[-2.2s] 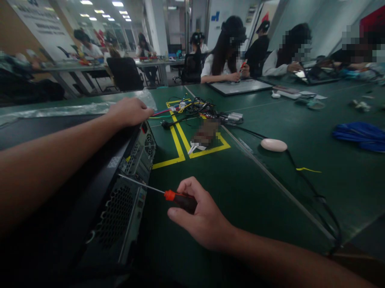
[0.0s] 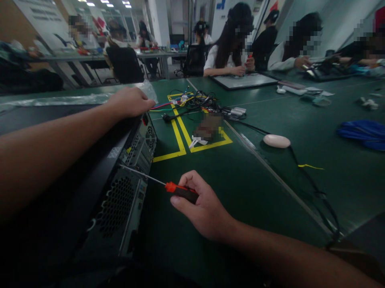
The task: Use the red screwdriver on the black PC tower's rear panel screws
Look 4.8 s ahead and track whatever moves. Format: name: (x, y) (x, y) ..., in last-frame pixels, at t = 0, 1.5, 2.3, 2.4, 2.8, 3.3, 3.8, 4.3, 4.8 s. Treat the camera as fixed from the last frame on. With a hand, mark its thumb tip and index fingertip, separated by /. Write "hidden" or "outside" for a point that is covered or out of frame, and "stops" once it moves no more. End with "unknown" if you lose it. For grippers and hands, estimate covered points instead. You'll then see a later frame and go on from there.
right hand: (173, 201)/(182, 194) (176, 185)/(175, 193) (173, 198)/(180, 192) (173, 198)/(180, 193) (173, 197)/(179, 192) (173, 196)/(179, 192) (174, 190)/(175, 191) (170, 200)/(176, 189) (173, 197)/(177, 190)

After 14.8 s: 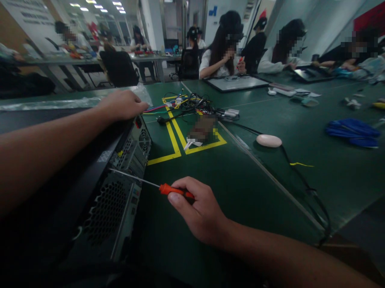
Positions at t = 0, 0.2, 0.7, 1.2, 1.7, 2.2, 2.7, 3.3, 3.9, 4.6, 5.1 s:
right hand: (170, 194)/(170, 196) (167, 199)/(170, 194) (171, 201)/(175, 196) (169, 202)/(175, 195) (170, 202)/(175, 196) (168, 200)/(168, 195) (170, 202)/(174, 196) (169, 202)/(173, 196) (170, 199)/(173, 195) (169, 205)/(173, 197) (169, 204)/(174, 197)

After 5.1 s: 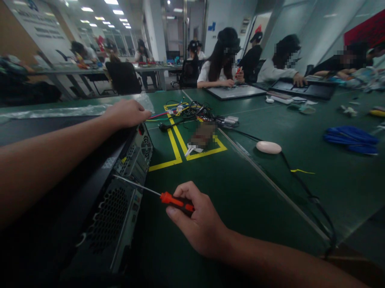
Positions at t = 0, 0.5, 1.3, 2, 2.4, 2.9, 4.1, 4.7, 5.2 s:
right hand: (170, 211)/(175, 204) (170, 210)/(174, 205) (168, 213)/(174, 200) (171, 209)/(175, 203) (170, 210)/(175, 203) (171, 202)/(170, 204) (169, 212)/(174, 205) (172, 201)/(169, 204) (170, 210)/(173, 204)

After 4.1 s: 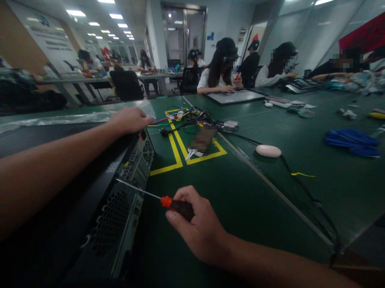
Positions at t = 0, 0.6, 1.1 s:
right hand: (169, 215)/(174, 209) (172, 205)/(169, 208) (171, 214)/(173, 207)

